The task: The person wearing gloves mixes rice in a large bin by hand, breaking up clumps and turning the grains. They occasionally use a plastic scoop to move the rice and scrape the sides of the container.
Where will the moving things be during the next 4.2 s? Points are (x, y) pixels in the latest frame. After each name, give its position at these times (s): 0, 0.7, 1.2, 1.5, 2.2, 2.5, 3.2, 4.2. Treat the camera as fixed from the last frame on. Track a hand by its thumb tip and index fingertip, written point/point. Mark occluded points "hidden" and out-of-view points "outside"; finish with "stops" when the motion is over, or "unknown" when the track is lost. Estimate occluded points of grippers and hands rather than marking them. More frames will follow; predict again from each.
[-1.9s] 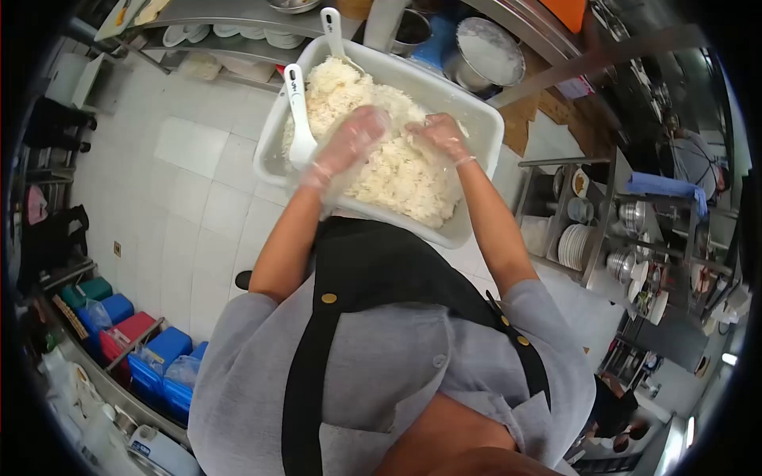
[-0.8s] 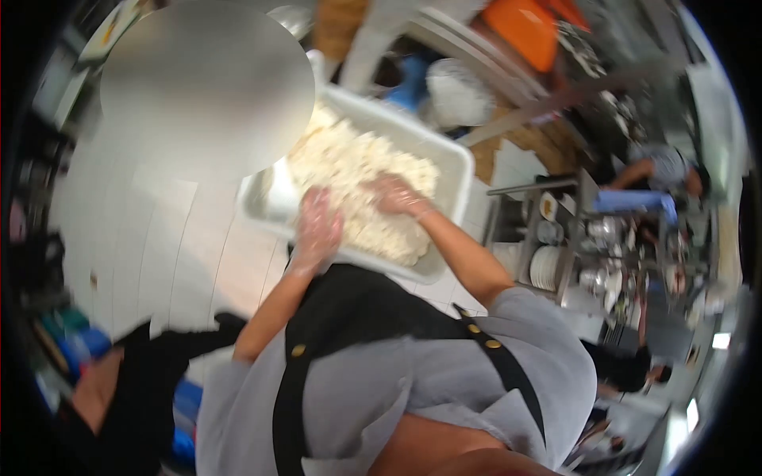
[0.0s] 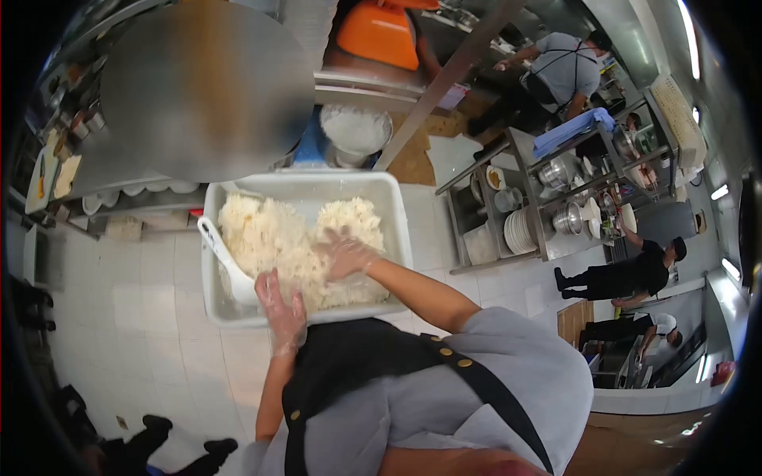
cooked white rice: (300, 248) (311, 261) (313, 254) (312, 250) (310, 250) (309, 251) (308, 256) (309, 257)
left hand: (297, 289)/(275, 268) (300, 283)/(304, 251) (348, 247)/(330, 236) (333, 221)/(335, 221) (345, 281)/(337, 247) (356, 282)/(344, 261) (359, 269)/(350, 244) (337, 273)/(326, 244)
right hand: (331, 276)/(318, 239) (346, 279)/(334, 252) (344, 244)/(346, 220) (331, 247)/(333, 230) (360, 273)/(363, 249) (362, 299)/(359, 250) (351, 274)/(350, 244) (348, 261)/(346, 229)

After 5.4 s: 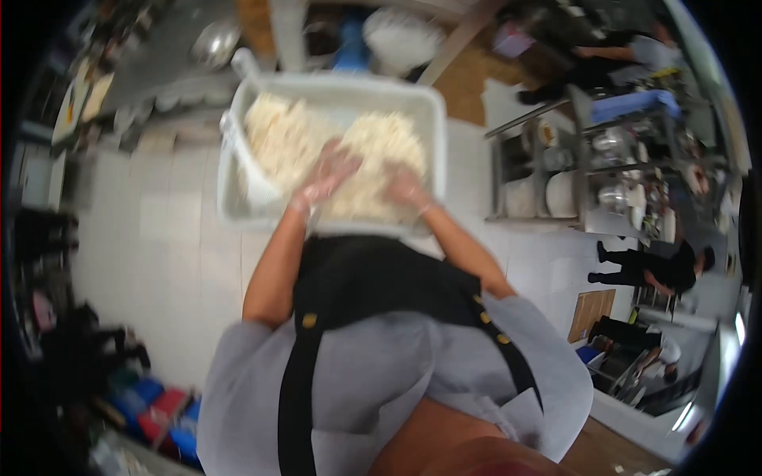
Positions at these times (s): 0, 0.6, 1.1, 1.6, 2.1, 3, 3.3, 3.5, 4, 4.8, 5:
cooked white rice: (339, 161) (320, 166) (332, 165) (335, 160) (330, 155) (328, 156) (335, 160) (338, 160) (327, 156) (331, 143) (332, 143)
left hand: (349, 160)/(349, 146) (364, 180)/(346, 144) (359, 166)/(345, 157) (355, 203)/(330, 211) (377, 151)/(352, 152) (370, 145)/(348, 139) (358, 137)/(345, 122) (349, 137)/(344, 129) (357, 169)/(337, 139) (336, 137)/(349, 120) (358, 137)/(350, 127)
right hand: (378, 197)/(385, 166) (348, 170)/(355, 151) (364, 157)/(364, 147) (381, 116)/(394, 111) (379, 135)/(362, 137) (360, 157)/(368, 132) (371, 122)/(377, 113) (372, 124)/(375, 114) (364, 177)/(367, 161) (337, 156)/(330, 115) (339, 167)/(322, 142)

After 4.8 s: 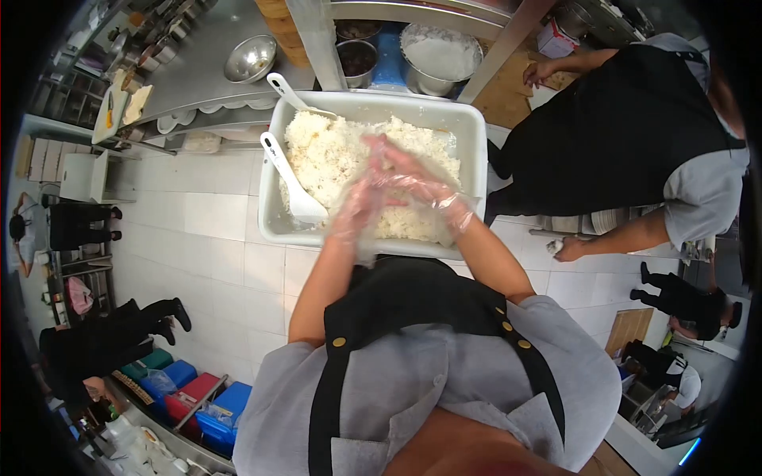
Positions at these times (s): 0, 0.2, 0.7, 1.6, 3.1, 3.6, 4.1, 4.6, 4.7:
cooked white rice: (367, 170) (369, 169) (369, 179) (368, 187) (370, 180) (369, 181) (372, 179) stops
left hand: (371, 167)/(386, 145) (394, 165)/(388, 150) (342, 220)/(343, 193) (350, 213)/(345, 200) (353, 207)/(342, 194) (350, 205)/(338, 193) stops
right hand: (373, 185)/(366, 141) (375, 195)/(358, 168) (370, 145)/(383, 135) (368, 140)/(362, 146) (392, 187)/(396, 175) (350, 150)/(345, 127) (417, 189)/(408, 163) (405, 150)/(414, 144) (403, 161)/(412, 154)

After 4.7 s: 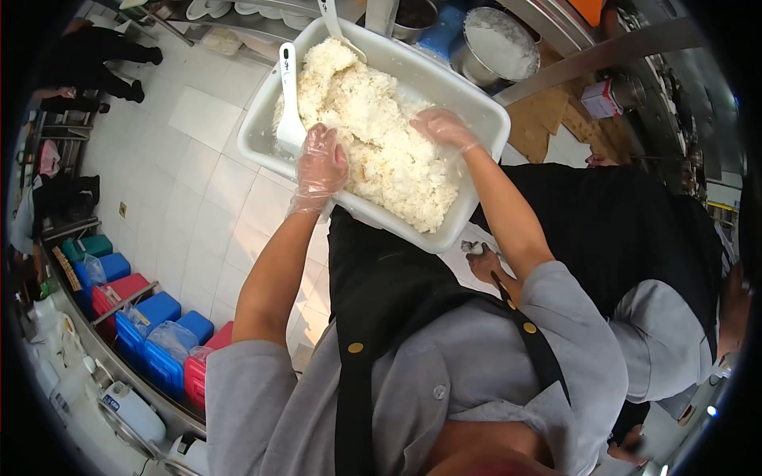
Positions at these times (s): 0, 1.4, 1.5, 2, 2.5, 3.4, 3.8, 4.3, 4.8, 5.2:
cooked white rice: (376, 138) (385, 143) (388, 146) (383, 145) (384, 141) (378, 136) (389, 126) (387, 132) (385, 131) (381, 135)
left hand: (337, 148)/(334, 130) (183, 154)/(198, 86) (211, 125)/(237, 65) (411, 127)/(409, 98) (391, 114)/(395, 105) (362, 133)/(350, 128) (379, 132)/(370, 125) (395, 132)/(388, 121) (392, 126)/(386, 115) (411, 145)/(395, 114)
right hand: (414, 129)/(425, 127) (419, 163)/(422, 135) (424, 157)/(433, 132) (421, 189)/(435, 129) (424, 168)/(427, 131) (389, 152)/(392, 132) (367, 148)/(371, 129) (396, 143)/(400, 120) (423, 149)/(422, 127) (432, 136)/(443, 121)

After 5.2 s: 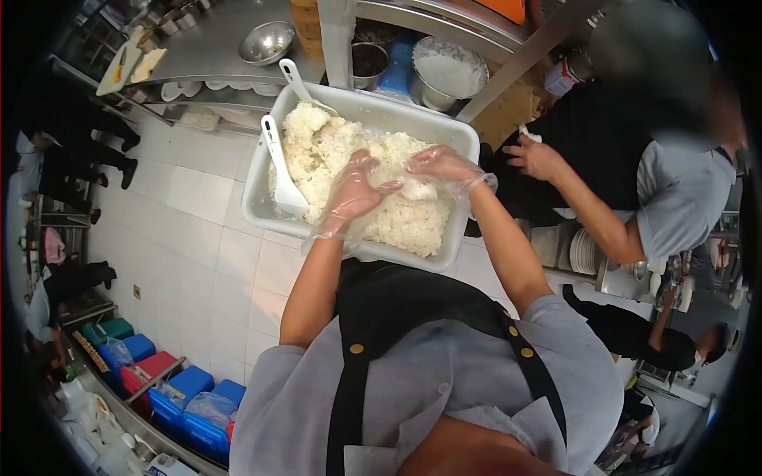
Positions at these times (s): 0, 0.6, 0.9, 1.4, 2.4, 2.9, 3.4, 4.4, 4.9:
cooked white rice: (367, 181) (380, 189) (364, 181) (361, 174) (373, 164) (368, 164) (372, 183) (368, 168) (371, 166)
left hand: (393, 183)/(373, 160) (407, 166)/(383, 156) (392, 217)/(372, 216) (417, 170)/(427, 178) (386, 224)/(378, 193) (402, 208)/(395, 188) (396, 148)/(390, 130) (394, 200)/(383, 157) (390, 230)/(385, 205)
right hand: (410, 170)/(417, 153) (406, 155)/(405, 140) (411, 169)/(424, 170) (420, 165)/(413, 170) (401, 245)/(425, 198) (402, 202)/(409, 191) (430, 151)/(436, 137) (414, 204)/(414, 215) (394, 216)/(397, 216)

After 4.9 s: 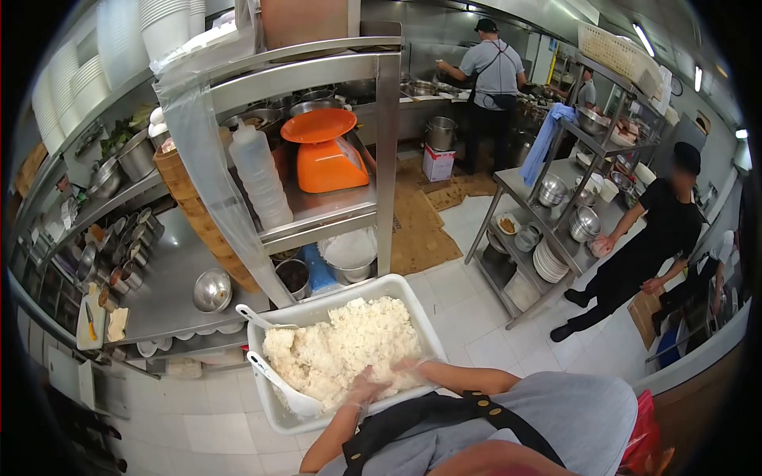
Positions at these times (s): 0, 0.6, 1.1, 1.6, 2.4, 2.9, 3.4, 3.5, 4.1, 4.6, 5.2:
cooked white rice: (345, 349) (353, 355) (350, 354) (346, 363) (337, 369) (341, 358) (332, 363) (334, 363) (340, 362) (343, 363) (334, 363)
left hand: (389, 382)/(374, 368) (372, 336)/(367, 330) (366, 331)/(360, 317) (357, 349)/(332, 326) (311, 370)/(306, 362) (241, 394)/(271, 359) (352, 370)/(337, 356) (364, 374)/(350, 361) (349, 364)/(332, 363) (350, 386)/(328, 376) (352, 386)/(323, 371)
right hand: (387, 371)/(390, 369) (374, 339)/(367, 326) (366, 331)/(361, 315) (373, 325)/(369, 311) (360, 362)/(347, 332) (343, 382)/(330, 372) (357, 363)/(345, 351) (347, 349)/(338, 333) (381, 365)/(365, 344) (339, 333)/(340, 326) (346, 371)/(338, 358)

